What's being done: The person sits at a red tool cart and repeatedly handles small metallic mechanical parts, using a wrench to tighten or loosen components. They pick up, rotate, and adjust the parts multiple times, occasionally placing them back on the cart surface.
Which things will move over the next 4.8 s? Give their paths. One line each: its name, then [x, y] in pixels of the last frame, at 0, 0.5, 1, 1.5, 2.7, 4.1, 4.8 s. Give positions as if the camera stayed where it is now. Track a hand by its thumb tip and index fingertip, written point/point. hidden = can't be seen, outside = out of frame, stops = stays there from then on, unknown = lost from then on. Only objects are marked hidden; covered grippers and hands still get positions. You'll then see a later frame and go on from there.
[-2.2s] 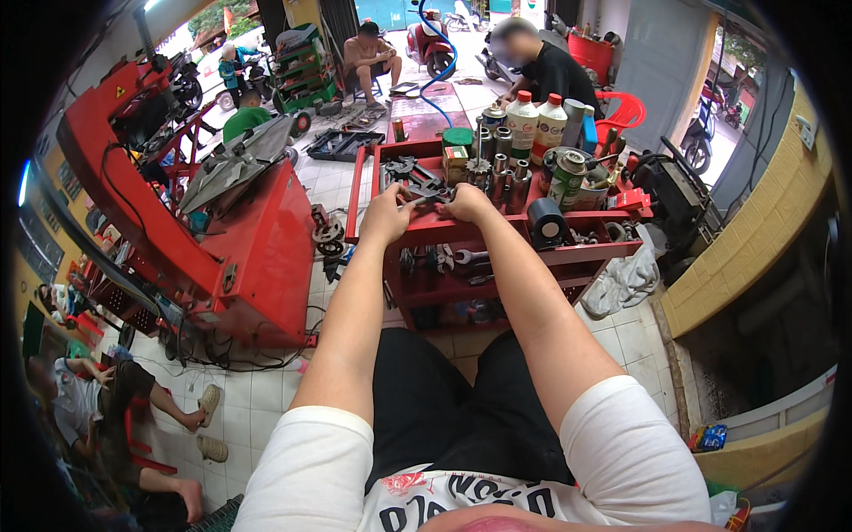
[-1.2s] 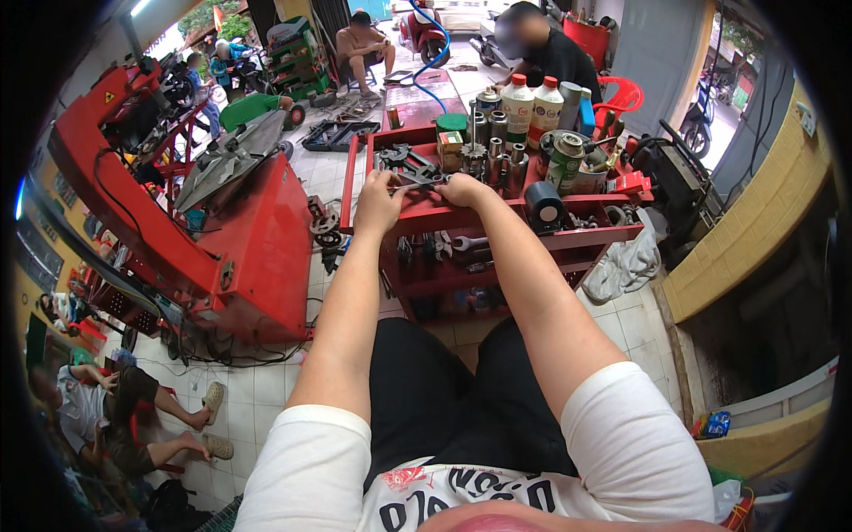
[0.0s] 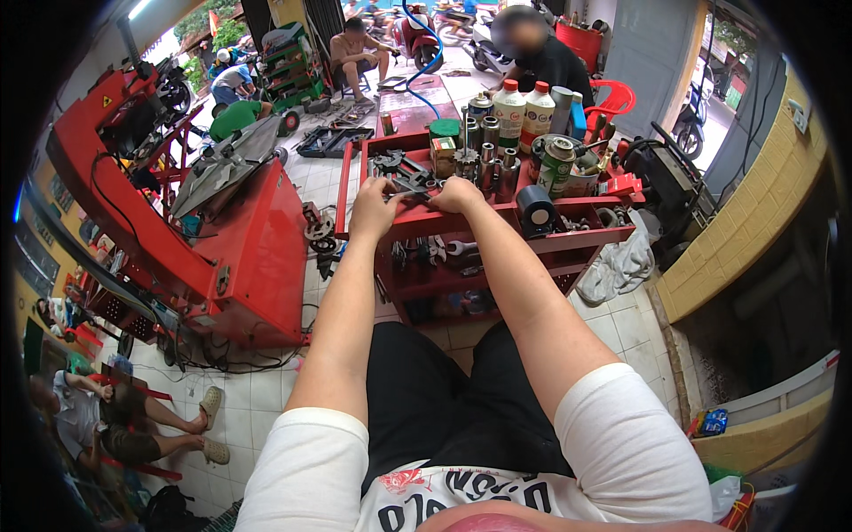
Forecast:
long grey metal tube: [410, 194] [406, 196] [406, 195] [399, 184] [383, 167] stops
left hand: [400, 196]/[391, 192] [398, 196]/[390, 192] [399, 196]/[391, 191] [391, 184]/[384, 167] [394, 161]/[396, 172] [402, 164]/[401, 169] [401, 165]/[399, 169]

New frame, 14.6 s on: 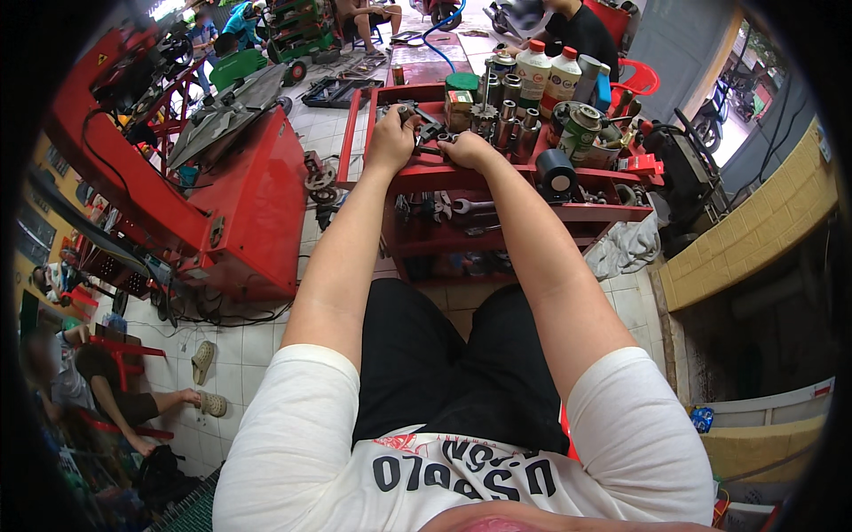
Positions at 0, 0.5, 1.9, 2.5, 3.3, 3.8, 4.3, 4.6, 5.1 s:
long grey metal tube: [405, 114] [401, 116] [401, 115] [406, 118] [398, 121] [374, 119] [343, 125] [361, 145] [361, 145]
short dark metal shaft: [431, 152] [428, 151] [440, 136] [444, 123] [489, 117] [491, 116] [445, 110] [439, 110] [434, 125]
left hand: [417, 115]/[411, 116] [414, 114]/[409, 116] [412, 115]/[405, 116] [416, 118]/[413, 125] [411, 115]/[403, 126] [380, 113]/[377, 114] [353, 116]/[340, 118] [420, 115]/[398, 97] [425, 109]/[438, 112]
right hand: [435, 149]/[453, 152] [432, 150]/[448, 152] [441, 140]/[450, 137] [447, 131]/[452, 118] [487, 107]/[481, 124] [491, 105]/[480, 128] [448, 125]/[454, 128] [447, 126]/[457, 128] [439, 133]/[444, 131]

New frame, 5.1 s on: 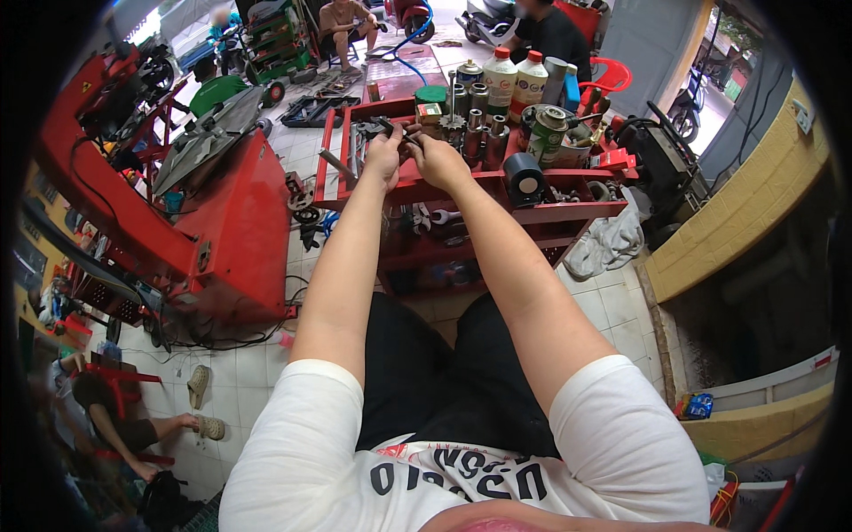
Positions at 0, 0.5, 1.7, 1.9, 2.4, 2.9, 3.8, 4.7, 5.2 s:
short dark metal shaft: [406, 138] [394, 147] [397, 147] [400, 148] [404, 142] [404, 140] [381, 132] stops
left hand: [396, 124]/[409, 125] [360, 132]/[378, 130] [372, 129]/[384, 128] [375, 129]/[386, 126] [385, 123]/[391, 123] [388, 123]/[384, 129] [398, 126]/[391, 126] [406, 124]/[401, 136] [401, 128]/[393, 127]

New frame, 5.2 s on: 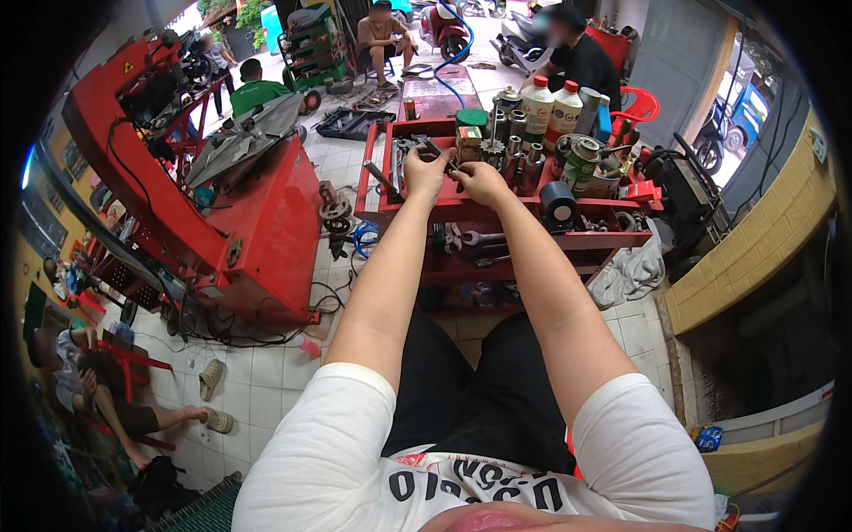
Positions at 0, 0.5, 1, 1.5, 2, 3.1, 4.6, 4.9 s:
short dark metal shaft: [429, 154] [439, 146] [450, 161] [467, 160] [471, 162] [479, 158] [476, 163] [480, 165]
left hand: [443, 148]/[435, 147] [454, 154]/[454, 158] [456, 161]/[454, 160] [470, 169]/[468, 165] [471, 168]/[468, 166] [479, 170]/[473, 158] [472, 179]/[469, 170] [474, 169]/[466, 164]
right hand: [454, 174]/[457, 177] [458, 167]/[459, 168] [461, 152]/[465, 160] [479, 144]/[479, 158] [485, 146]/[483, 166] [486, 141]/[480, 147] [484, 146]/[480, 148] [492, 144]/[490, 146]

